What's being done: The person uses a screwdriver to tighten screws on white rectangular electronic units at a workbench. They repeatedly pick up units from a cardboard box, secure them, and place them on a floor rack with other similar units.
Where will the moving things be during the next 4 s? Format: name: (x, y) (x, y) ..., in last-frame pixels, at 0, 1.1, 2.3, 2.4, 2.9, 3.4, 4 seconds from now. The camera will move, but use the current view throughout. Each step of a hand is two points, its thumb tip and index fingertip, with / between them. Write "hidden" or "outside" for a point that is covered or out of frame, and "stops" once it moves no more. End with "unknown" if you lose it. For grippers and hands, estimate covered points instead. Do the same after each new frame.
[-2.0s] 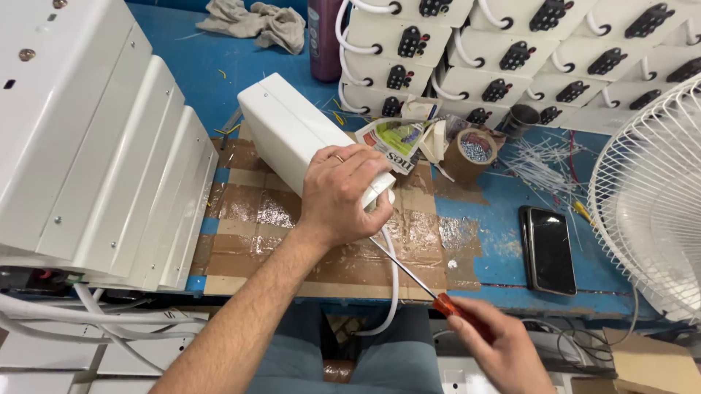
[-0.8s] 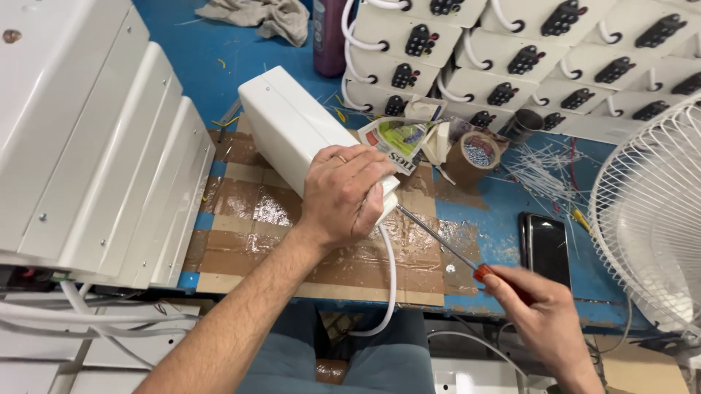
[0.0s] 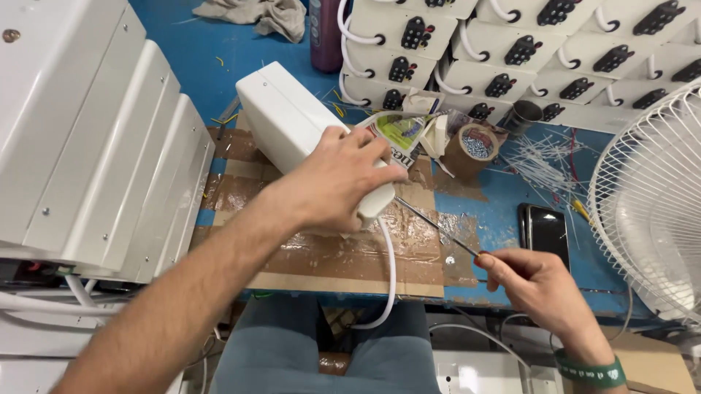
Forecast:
left hand: (361, 226)/(401, 178) (393, 199)/(397, 168) (381, 171)/(378, 168) (378, 172)/(373, 174) (381, 172)/(379, 170) stops
right hand: (486, 258)/(479, 266) (476, 272)/(482, 252) (470, 276)/(482, 252) (463, 275)/(475, 253) (473, 276)/(472, 269) (483, 250)/(475, 264) (484, 261)/(478, 267)

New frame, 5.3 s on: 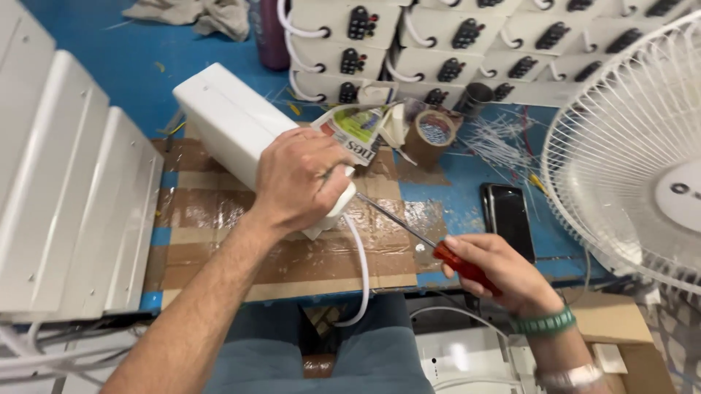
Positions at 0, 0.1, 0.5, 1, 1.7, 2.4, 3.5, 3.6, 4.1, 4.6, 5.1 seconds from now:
red-handled screwdriver: (434, 247) (434, 246) (431, 245) (425, 247) (429, 242) (425, 240) (395, 285) (391, 285) (376, 287) (361, 294) (355, 299)
right hand: (453, 242)/(442, 260) (450, 245)/(447, 256) (450, 244)/(439, 260) (450, 247)/(448, 273) (443, 259)/(447, 243) (444, 243)/(437, 246) (411, 308)/(410, 290) (408, 310)/(405, 293) (393, 307)/(388, 294) (379, 308)/(367, 305) (377, 307)/(357, 312)

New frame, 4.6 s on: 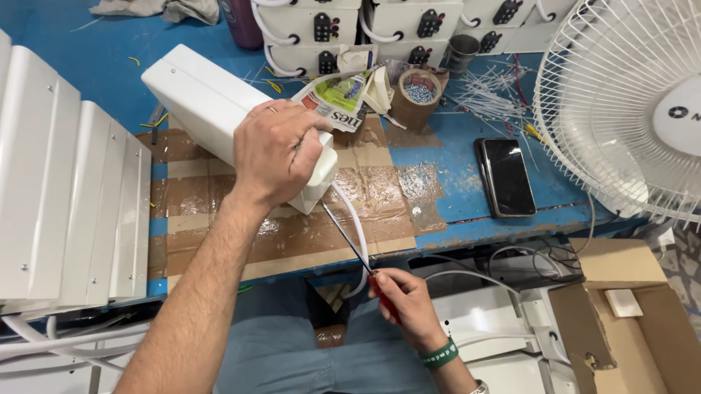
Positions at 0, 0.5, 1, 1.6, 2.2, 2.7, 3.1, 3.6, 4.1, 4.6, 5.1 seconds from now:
red-handled screwdriver: (366, 267) (361, 272) (364, 259) (411, 191) (411, 191) (411, 191) (411, 191) (411, 191) (418, 211) (432, 208) (404, 252)
white rectangular unit with cord: (228, 114) (231, 114) (238, 113) (230, 111) (232, 111) (234, 109) (245, 122) (245, 122) (245, 122) (243, 126) (240, 120)
yellow-tipped charging cable: (533, 132) (533, 132) (533, 132) (533, 132) (590, 247) (546, 226) (522, 232) (524, 225) (527, 237) stops
left hand: (315, 132)/(324, 128) (314, 134)/(325, 131) (326, 133)/(338, 137) (319, 130)/(331, 133) (327, 131)/(336, 135) (335, 129)/(342, 130) (526, 182)/(526, 154) (515, 164)/(505, 128) (512, 102)/(522, 59) (356, 141)/(337, 148) (335, 121)/(320, 137)
right hand: (383, 277)/(371, 276) (380, 276)/(363, 284) (393, 277)/(384, 280) (487, 198)/(495, 192) (586, 240)/(590, 242) (549, 229)/(545, 241) (523, 237)/(525, 233) (525, 227)/(531, 225) (417, 234)/(432, 209) (456, 237)/(442, 225) (417, 277)/(420, 259)

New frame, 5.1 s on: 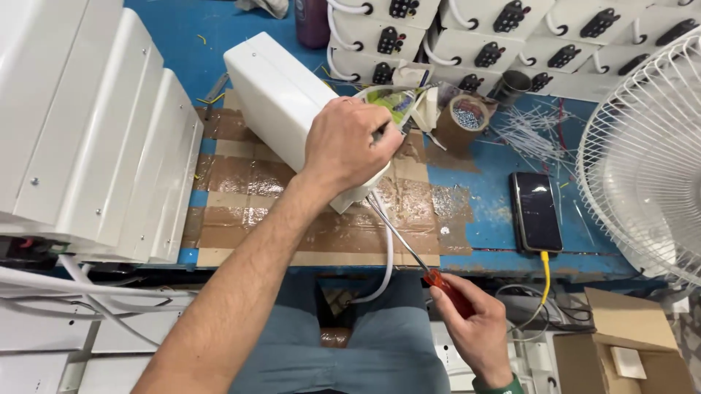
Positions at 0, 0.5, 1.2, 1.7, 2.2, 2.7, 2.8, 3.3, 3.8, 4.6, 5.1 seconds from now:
red-handled screwdriver: (423, 266) (418, 265) (414, 266) (410, 271) (408, 274) (408, 272) (410, 275) (420, 267) (422, 269) (439, 222) (442, 209)
white rectangular unit with cord: (298, 109) (296, 108) (308, 136) (307, 133) (309, 136) (307, 136) (308, 137) (313, 140) (313, 139) (302, 132) (301, 132)
left hand: (393, 127)/(374, 139) (389, 126)/(372, 142) (296, 63)/(278, 41) (294, 62)/(279, 43) (292, 63)/(278, 43) (290, 66)/(278, 47) stops
right hand: (435, 292)/(440, 275) (424, 284)/(432, 266) (423, 274)/(429, 265) (431, 277)/(420, 281) (426, 282)/(419, 290) (431, 269)/(422, 283) (417, 290)/(424, 278) (436, 267)/(424, 283) (434, 274)/(428, 271) (447, 240)/(457, 223) (517, 224)/(563, 213)

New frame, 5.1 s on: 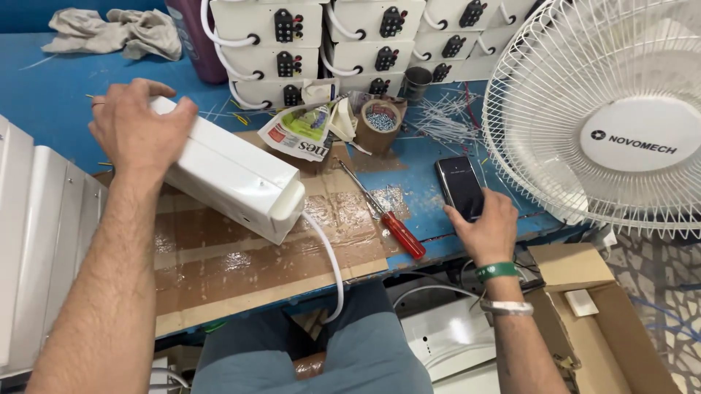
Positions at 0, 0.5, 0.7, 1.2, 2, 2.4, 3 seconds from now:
right hand: (447, 209)/(483, 189) (451, 231)/(480, 213) (449, 225)/(479, 206) (448, 224)/(473, 208) (442, 221)/(470, 201) (446, 226)/(468, 207) (453, 217)/(475, 202)

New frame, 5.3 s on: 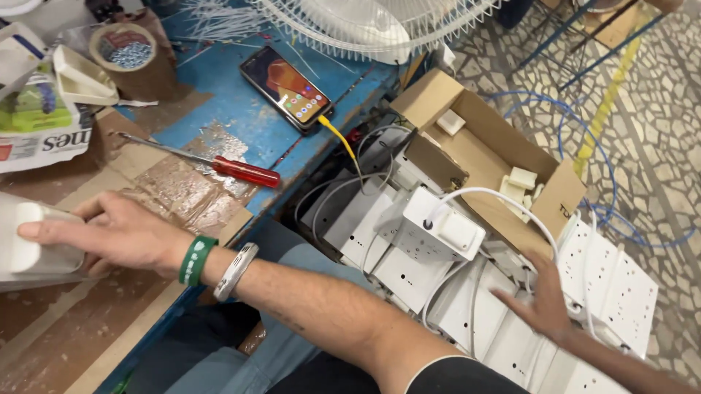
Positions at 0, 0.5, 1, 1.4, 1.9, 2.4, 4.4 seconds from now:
white rectangular unit with cord: (27, 243) (67, 251) (67, 251) (67, 251) (67, 251) (67, 251) hidden
right hand: (39, 238)/(64, 254) (338, 257)/(345, 248) (353, 265)/(358, 252) (443, 243)/(472, 213) (445, 222)/(467, 213) (443, 221)/(465, 209) (116, 218)/(124, 217)

